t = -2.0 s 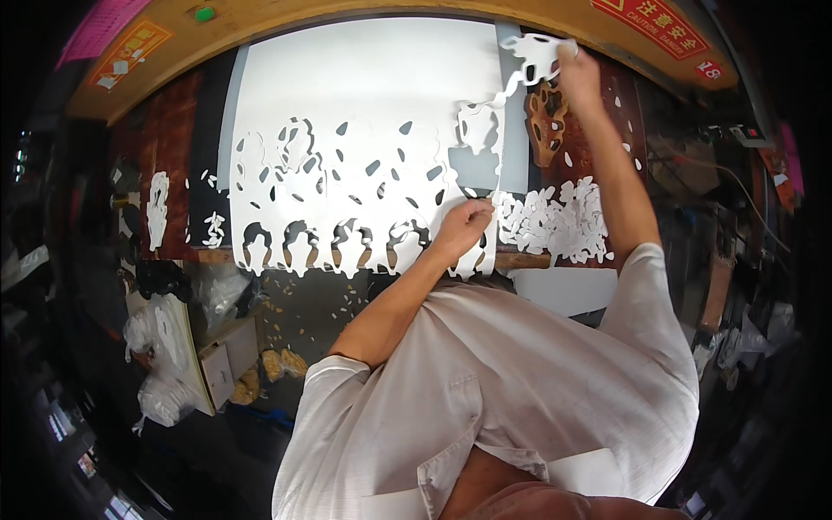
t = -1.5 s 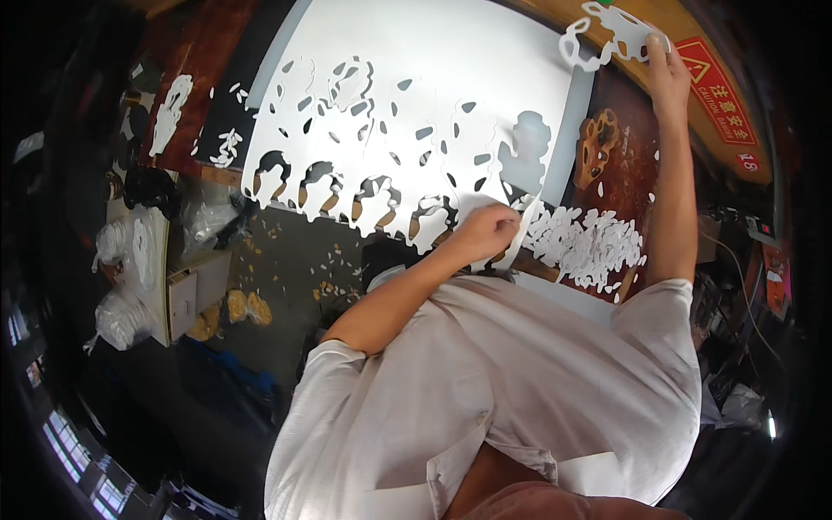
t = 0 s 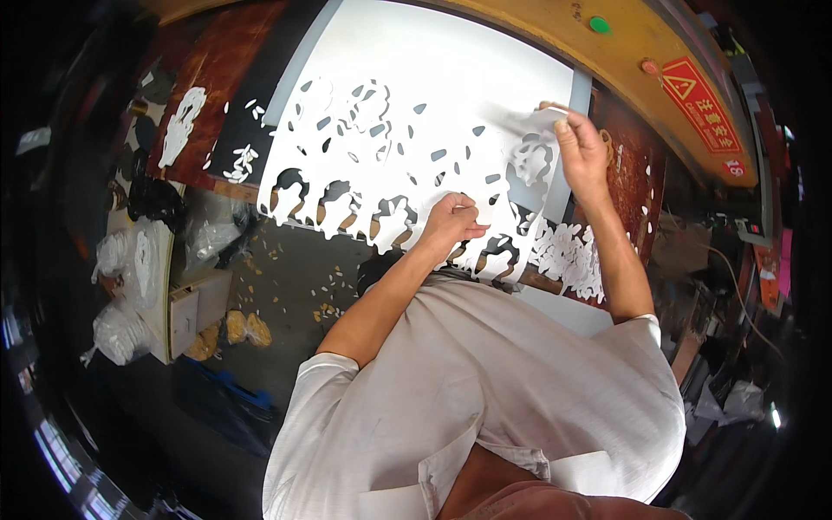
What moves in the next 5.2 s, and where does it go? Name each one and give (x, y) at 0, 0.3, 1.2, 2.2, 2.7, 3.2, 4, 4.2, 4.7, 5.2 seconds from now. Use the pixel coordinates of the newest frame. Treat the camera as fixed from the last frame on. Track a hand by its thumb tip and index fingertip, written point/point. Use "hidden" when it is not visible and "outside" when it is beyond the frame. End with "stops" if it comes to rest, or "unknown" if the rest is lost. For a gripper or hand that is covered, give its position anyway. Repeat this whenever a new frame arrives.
bunch of white die-cut pieces: (533, 148) (478, 190) (484, 38) (423, 135) (488, 24) outside (350, 114) (354, 115) (354, 112) (365, 90)
large white sheet with cut-outs: (419, 136) (426, 135) (404, 139) (425, 126) (423, 129) (424, 125) (430, 117) (433, 115) (424, 117) (428, 130)
left hand: (476, 209)/(474, 207) (471, 204)/(468, 203) (422, 215)/(421, 212) (406, 191)/(417, 192) (415, 210)/(427, 212) (362, 200)/(367, 205) (345, 164)/(349, 172) (359, 164)/(351, 170) (347, 173)/(344, 166) (359, 190)/(358, 176)
right hand: (553, 127)/(544, 117) (496, 210)/(478, 194) (497, 45)/(492, 38) (439, 203)/(418, 178) (516, 11)/(514, 20) outside (382, 183)/(356, 151) (391, 169)/(361, 149) (375, 185)/(355, 156) (390, 60)/(397, 70)

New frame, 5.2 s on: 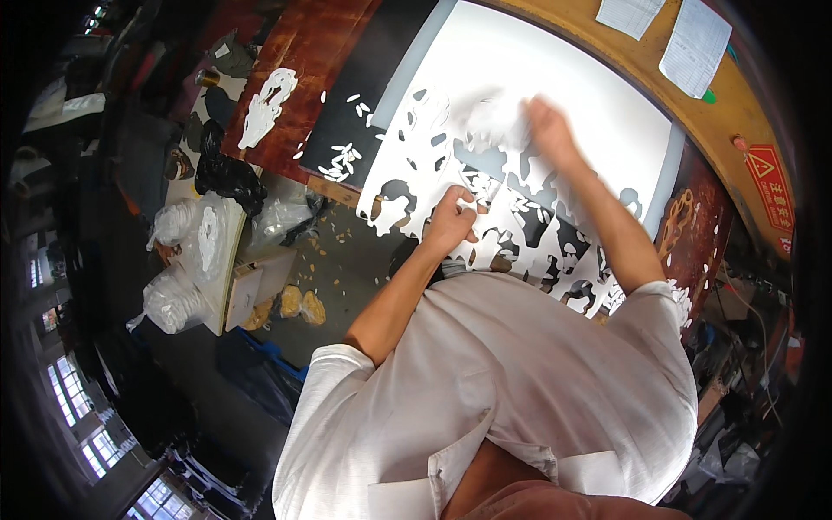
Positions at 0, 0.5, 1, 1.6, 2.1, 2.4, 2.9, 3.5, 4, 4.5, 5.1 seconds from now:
bunch of white die-cut pieces: (494, 122) (407, 91) (421, 111) (419, 99) (448, 4) (366, 54) (373, 117) (349, 134) (226, 100) (245, 106) (248, 122)
large white sheet with cut-outs: (526, 156) (531, 152) (535, 152) (539, 140) (535, 132) (530, 139) stops
left hand: (469, 214)/(470, 200) (402, 187)/(407, 192) (403, 171)/(412, 182) (408, 179)/(413, 188) (392, 149)/(387, 121) (420, 86)/(376, 30) (386, 98)/(404, 64) (328, 94)/(343, 72) (209, 112)/(220, 98) (254, 150)/(227, 133) (266, 156)/(245, 130)
right hand: (524, 101)/(525, 109) (447, 124)/(439, 105) (437, 201)/(420, 161) (457, 119)/(464, 116) outside (372, 57)/(385, 37) (390, 97)/(388, 72) (423, 115)/(399, 117) (286, 69)/(287, 64) (274, 89)/(280, 60) (279, 111)/(249, 104)

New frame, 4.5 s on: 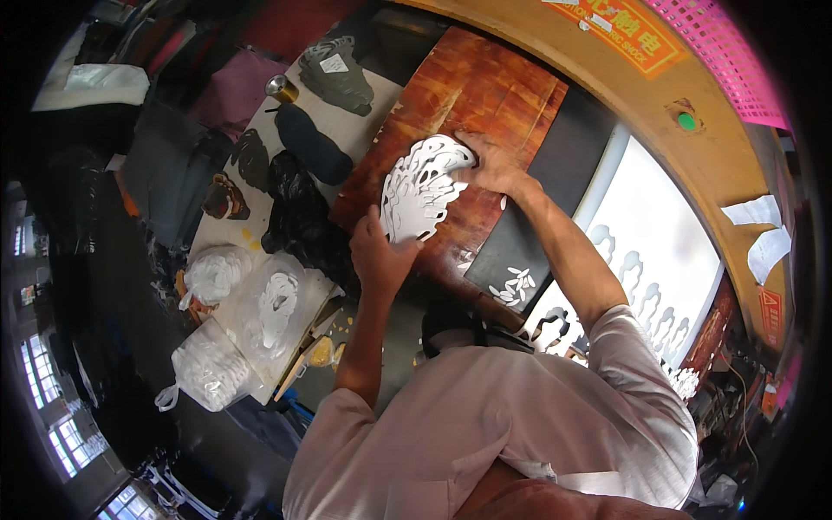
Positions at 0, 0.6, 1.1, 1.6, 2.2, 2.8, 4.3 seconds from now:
bunch of white die-cut pieces: (422, 188) (410, 205) (448, 166) (468, 199) stops
left hand: (411, 243)/(373, 209) (415, 250)/(388, 206) (478, 188)/(453, 135) (486, 182)/(479, 131) (557, 278)/(552, 254) (550, 276)/(541, 256) (549, 276)/(543, 258)
right hand: (456, 175)/(459, 132) (454, 205)/(403, 173) (508, 171)/(509, 140) (565, 253)/(564, 239) (667, 340)/(674, 332) (656, 350)/(664, 344) (656, 351)/(665, 345)

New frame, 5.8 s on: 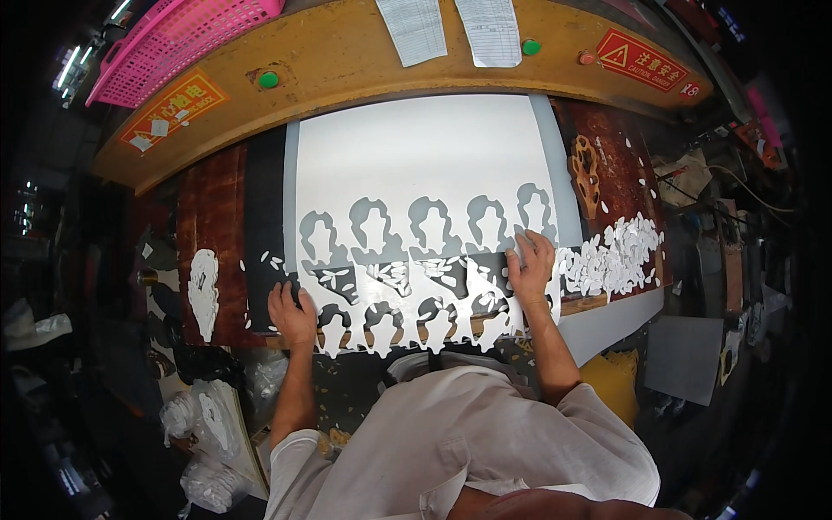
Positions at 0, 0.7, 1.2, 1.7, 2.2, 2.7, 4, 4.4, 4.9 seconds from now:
left hand: (301, 293)/(287, 284) (302, 293)/(287, 283) (302, 292)/(287, 283) (301, 292)/(287, 283) (299, 301)/(290, 292) (362, 431)/(362, 431) (372, 442)/(375, 440) (294, 348)/(289, 341) (297, 324)/(300, 339)

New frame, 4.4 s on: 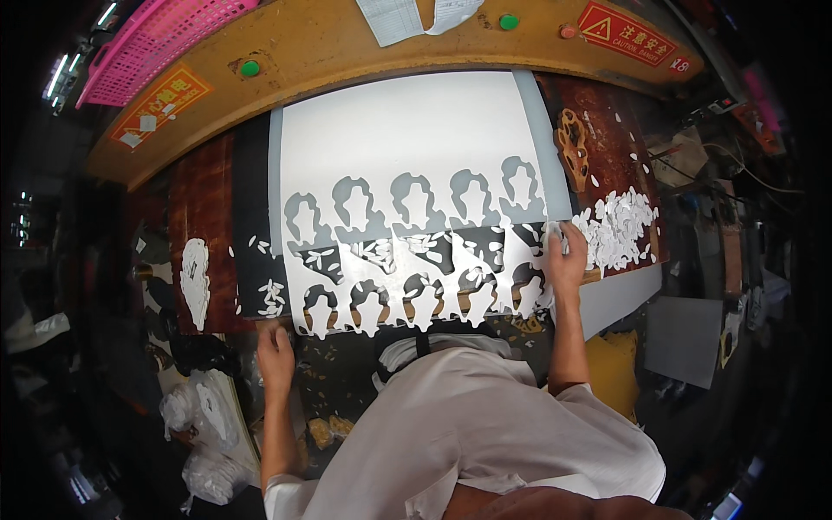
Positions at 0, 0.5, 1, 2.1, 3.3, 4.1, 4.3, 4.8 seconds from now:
large white sheet with cut-outs: (410, 192) (402, 205) (414, 213) (396, 218) stops
orange-brown cutting die: (572, 148) (572, 148) (572, 148) (454, 122) (311, 177) hidden hidden hidden
sliding wooden press board with cutting mats: (410, 198) (410, 198) (410, 198) (410, 198) (393, 209) (367, 172) (357, 174) (339, 189)
left hand: (283, 330)/(278, 324) (286, 307)/(290, 322) (299, 296)/(300, 310) (287, 254)/(276, 239) (277, 285)/(268, 266) (240, 199)/(234, 214) (244, 188)/(238, 200) (243, 210)/(235, 224)
right hand: (550, 237)/(559, 224) (546, 260)/(543, 259) (551, 260)/(546, 265) (453, 146)/(460, 126) (378, 179)/(384, 167) (500, 95)/(512, 87) (393, 154)/(399, 149) (356, 193)/(369, 197)

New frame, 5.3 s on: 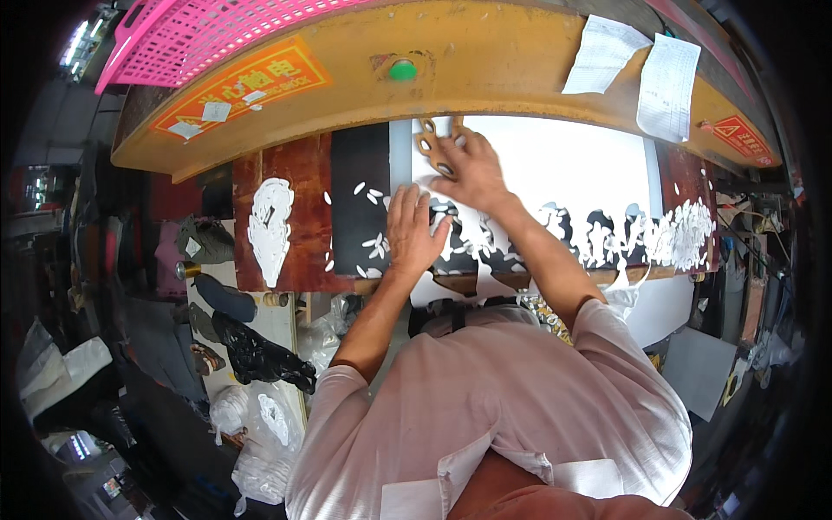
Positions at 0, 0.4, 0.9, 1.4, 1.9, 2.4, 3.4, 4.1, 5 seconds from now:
orange-brown cutting die: (442, 146) (481, 130) (511, 135) (508, 156) hidden hidden (521, 129) (578, 135) hidden
sliding wooden press board with cutting mats: (514, 201) (514, 201) (514, 201) (530, 210) (559, 196) (543, 201) (552, 165) (552, 165) (562, 190)
left hand: (446, 220)/(423, 195) (462, 235)/(429, 198) (458, 235)/(425, 198) (449, 273)/(440, 252) (506, 215)/(492, 212) (493, 212)/(480, 218) (519, 202)/(494, 169) (521, 201)/(497, 168) (542, 210)/(535, 205)
right hand: (445, 179)/(449, 141) (480, 136)/(473, 120) (501, 174)/(503, 145) (584, 202)/(592, 184) (657, 190)/(655, 188) (598, 206)/(599, 206) (521, 173)/(522, 140) (577, 174)/(577, 145) (664, 165)/(671, 150)

